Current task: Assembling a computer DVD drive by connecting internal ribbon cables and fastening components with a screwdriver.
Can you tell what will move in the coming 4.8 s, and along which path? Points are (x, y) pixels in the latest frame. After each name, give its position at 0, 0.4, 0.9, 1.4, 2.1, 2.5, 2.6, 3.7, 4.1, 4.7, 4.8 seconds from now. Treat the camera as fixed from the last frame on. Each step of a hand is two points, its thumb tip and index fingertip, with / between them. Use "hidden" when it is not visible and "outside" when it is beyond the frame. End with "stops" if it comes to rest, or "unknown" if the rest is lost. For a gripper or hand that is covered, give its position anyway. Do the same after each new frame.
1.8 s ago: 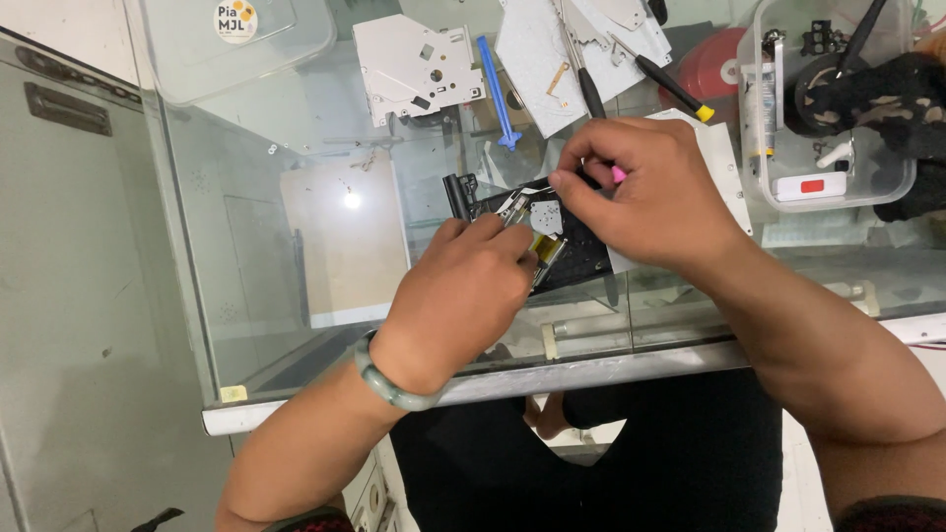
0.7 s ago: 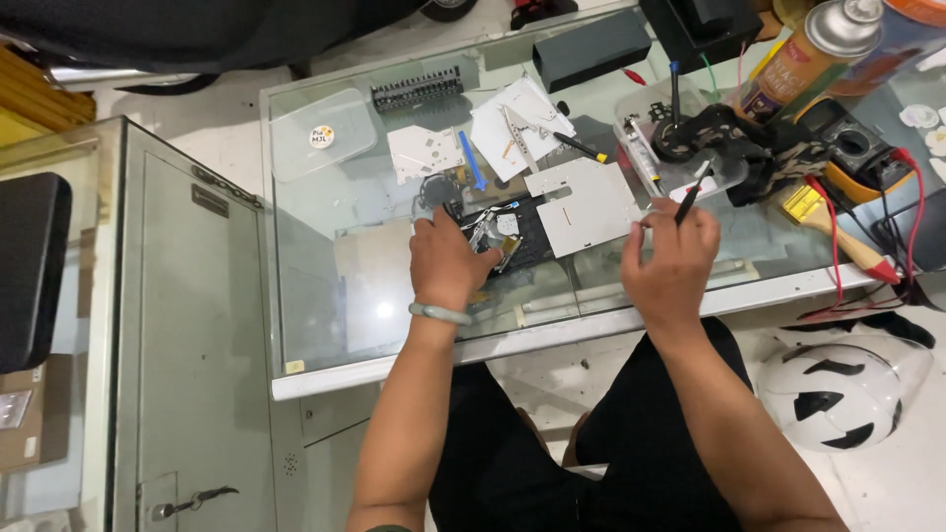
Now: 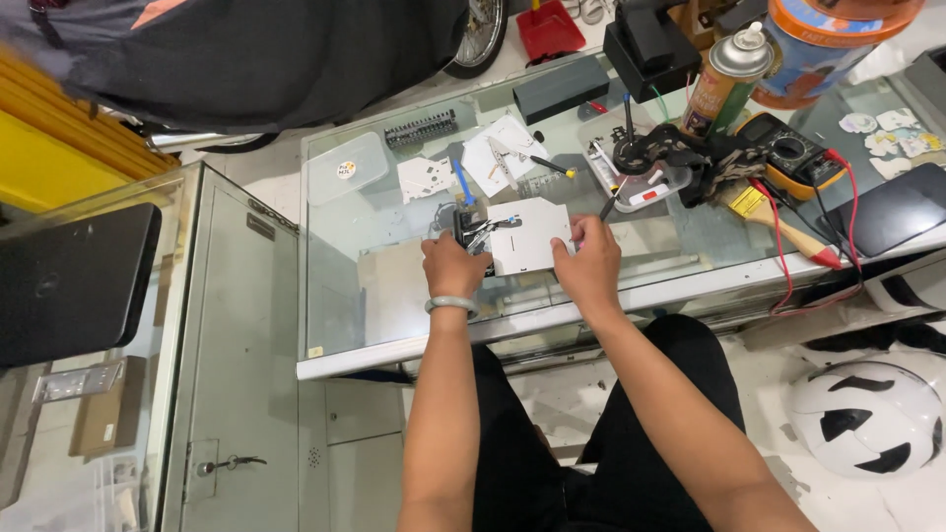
slim DVD drive with silver casing: (506, 239) (504, 239) (504, 234) (502, 231) (496, 188) (481, 159) (479, 160) (495, 150) stops
black screwdriver with pink cap: (608, 205) (598, 212) (586, 231) (592, 217) (566, 124) (554, 119) (553, 118) (603, 112) (608, 107) (602, 104) (595, 103)
left hand: (484, 261)/(449, 240) (486, 260)/(447, 244) (481, 260)/(449, 243) (470, 263)/(460, 218) (443, 177)/(440, 175) (423, 145)/(426, 117) (421, 149)/(426, 124) (407, 153)/(415, 132) (396, 152)/(407, 135) stops
right hand: (556, 243)/(576, 242) (551, 244)/(567, 243) (546, 240)/(581, 228) (541, 226)/(577, 223) (541, 151)/(564, 138) (538, 135)/(546, 127) (532, 132)/(545, 127) (579, 108)/(594, 113) (584, 101)/(599, 104) (578, 101)/(593, 101) (576, 102)/(590, 99)

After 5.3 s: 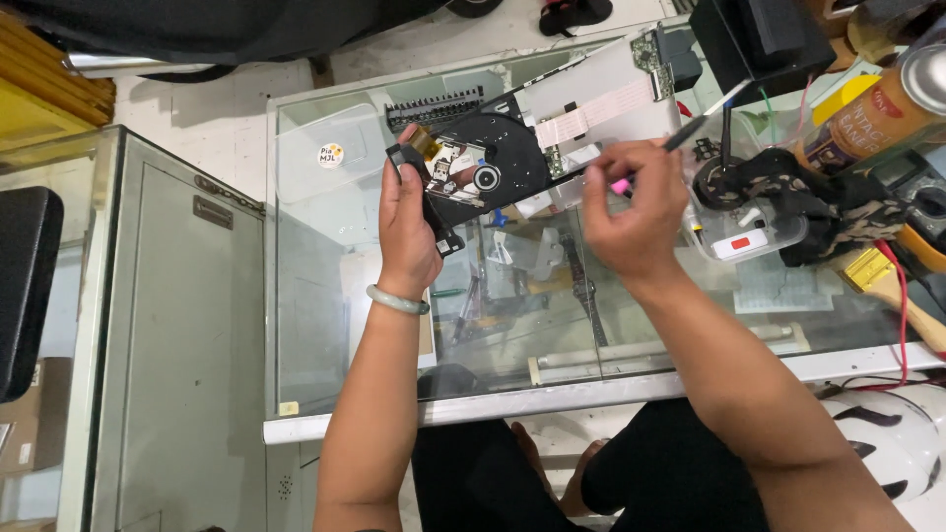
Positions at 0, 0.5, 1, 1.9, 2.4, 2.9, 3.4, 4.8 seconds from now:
slim DVD drive with silver casing: (540, 140) (556, 138) (607, 154) (550, 186) (533, 200) (531, 205) (531, 206) (561, 187)
black screwdriver with pink cap: (680, 137) (639, 143) hidden hidden (584, 154) (607, 151) (616, 154) hidden
left hand: (402, 159)/(407, 128) (442, 209)/(435, 154) (589, 288)/(611, 279) (537, 219)/(531, 222) (537, 231)/(531, 234) (526, 233)/(526, 244) (545, 251)/(542, 255) (495, 243)/(488, 190)
right hand: (589, 163)/(608, 178) (565, 183)/(594, 189) (672, 150)/(662, 146) (594, 170)/(595, 183) (557, 186)/(568, 197) (561, 193)/(575, 209) (572, 187)/(571, 201) (580, 167)/(581, 156)

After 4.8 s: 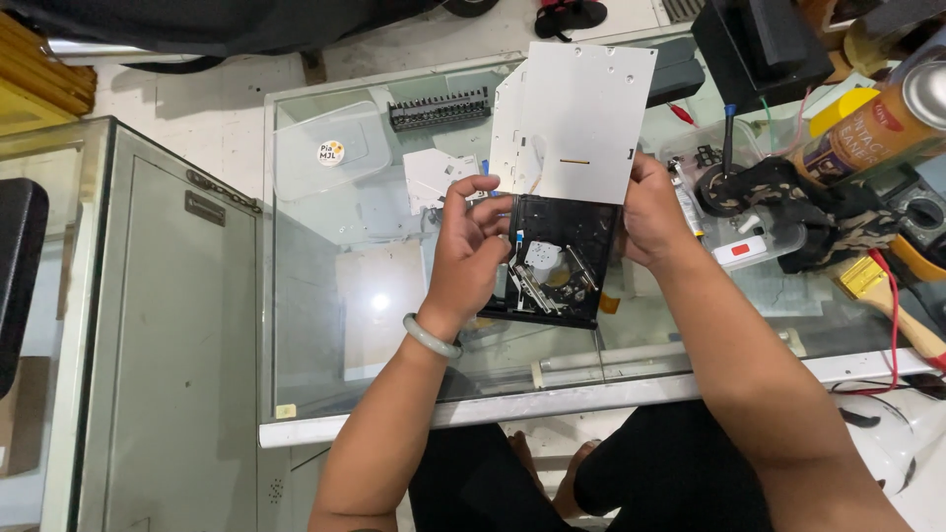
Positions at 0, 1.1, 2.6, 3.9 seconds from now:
slim DVD drive with silver casing: (565, 189) (554, 191) (525, 192) (526, 180)
black screwdriver with pink cap: hidden hidden (589, 165) (621, 155)
left hand: (497, 244)/(493, 191) (497, 232)/(490, 184) (522, 215)/(519, 200) (518, 212)/(526, 203)
right hand: (585, 170)/(585, 159) (607, 188)/(590, 164) (563, 210)/(549, 194) (566, 188)/(562, 185)

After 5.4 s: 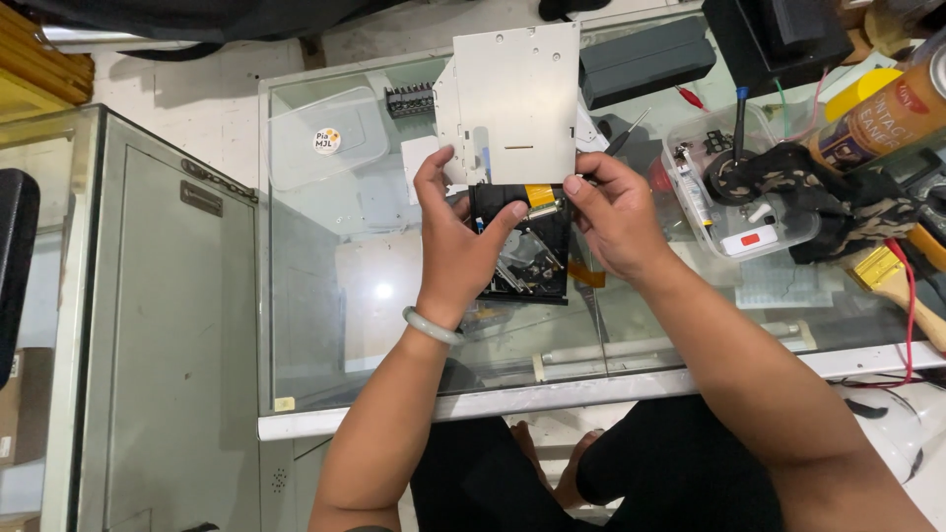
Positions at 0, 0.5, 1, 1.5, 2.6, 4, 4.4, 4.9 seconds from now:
slim DVD drive with silver casing: (520, 171) (533, 170) (542, 164) (547, 162) (575, 153) (589, 146) (604, 138) (608, 135)
black screwdriver with pink cap: (615, 145) (618, 140) (631, 138) (634, 136) (652, 135) hidden hidden hidden
left hand: (520, 200)/(444, 148) (481, 215)/(470, 141) (511, 218)/(475, 168) (498, 208)/(487, 178) (509, 213)/(501, 206) (518, 217)/(497, 187) (520, 216)/(499, 200) (509, 211)/(510, 202)
right hand: (568, 180)/(564, 176) (550, 196)/(569, 165) (558, 186)/(581, 157) (552, 190)/(586, 154) (569, 171)/(607, 130) (582, 164)/(629, 127) (598, 154)/(647, 122) (599, 155)/(645, 127)

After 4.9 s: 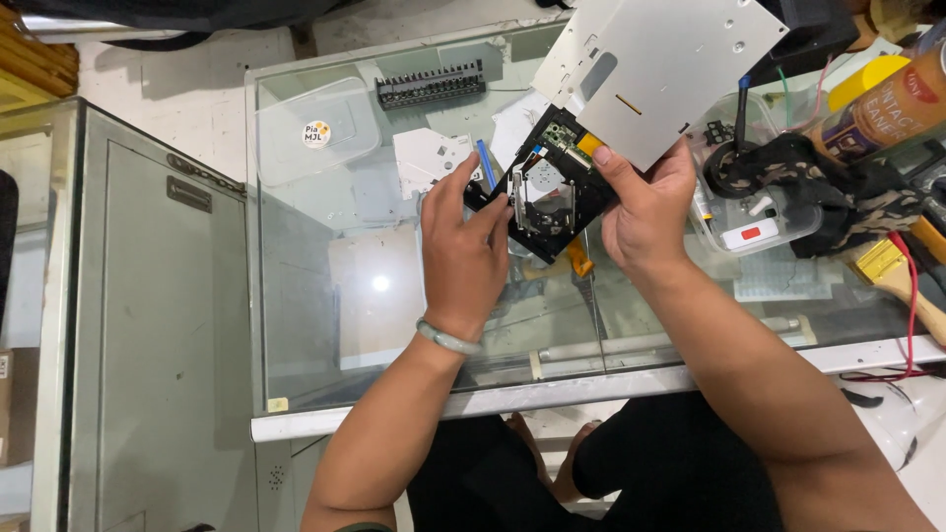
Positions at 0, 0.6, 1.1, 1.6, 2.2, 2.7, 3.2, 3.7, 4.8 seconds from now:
slim DVD drive with silver casing: (606, 127) (605, 131) (597, 135) (576, 143) (567, 148) (559, 159) (550, 163) (515, 141) (514, 137)
black screwdriver with pink cap: hidden hidden hidden hidden hidden (672, 142) (676, 139) (639, 115) hidden
left hand: (505, 207)/(506, 198) (502, 214)/(500, 210) (508, 199)/(495, 224) (511, 193)/(500, 194) (510, 196)/(492, 197) (516, 197)/(486, 194) (502, 190)/(488, 184) (473, 181)/(478, 176) (487, 187)/(495, 178)
right hand: (597, 148)/(645, 119) (594, 149)/(641, 116) (587, 155)/(634, 120) (565, 173)/(605, 138) (554, 182)/(590, 147) (551, 195)/(581, 185) (567, 196)/(588, 184) (587, 169)/(600, 160) (508, 211)/(507, 199)

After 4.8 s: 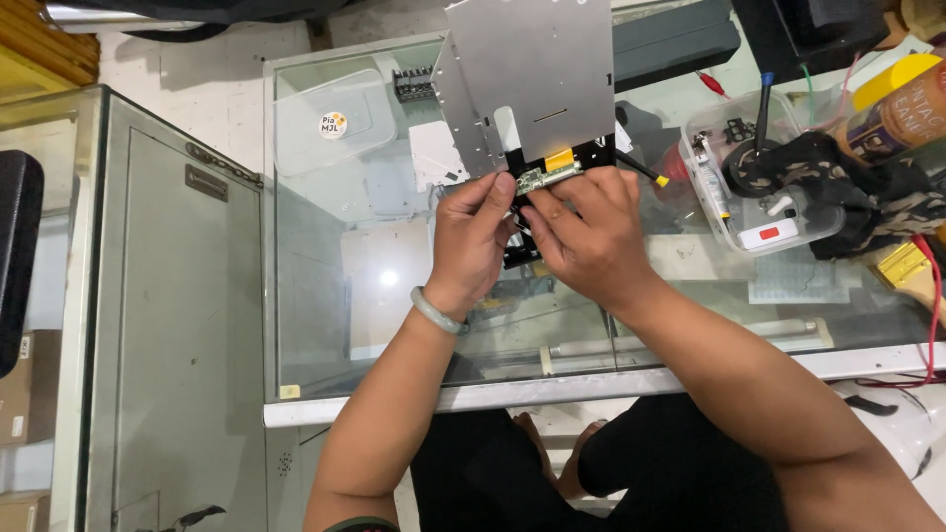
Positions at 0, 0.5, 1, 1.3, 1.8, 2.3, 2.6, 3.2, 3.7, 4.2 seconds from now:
slim DVD drive with silver casing: (535, 130) (529, 126) (513, 124) (524, 128) (527, 129) (531, 129) (537, 131) (540, 129) (542, 131) (547, 134)
left hand: (505, 181)/(514, 171) (491, 184)/(506, 184) (480, 168)/(493, 177) (489, 171)/(501, 177) (490, 171)/(506, 173) (496, 173)/(508, 175) (498, 173)/(510, 173) (501, 171)/(510, 168) (501, 176)/(514, 182) (504, 176)/(517, 178)
right hand: (528, 204)/(527, 192) (529, 206)/(526, 213) (523, 219)/(519, 220) (526, 219)/(522, 197) (545, 201)/(538, 194) (546, 194)/(548, 161) (556, 183)/(563, 174) (564, 181)/(570, 174) (554, 181)/(558, 173) (552, 187)/(573, 167)

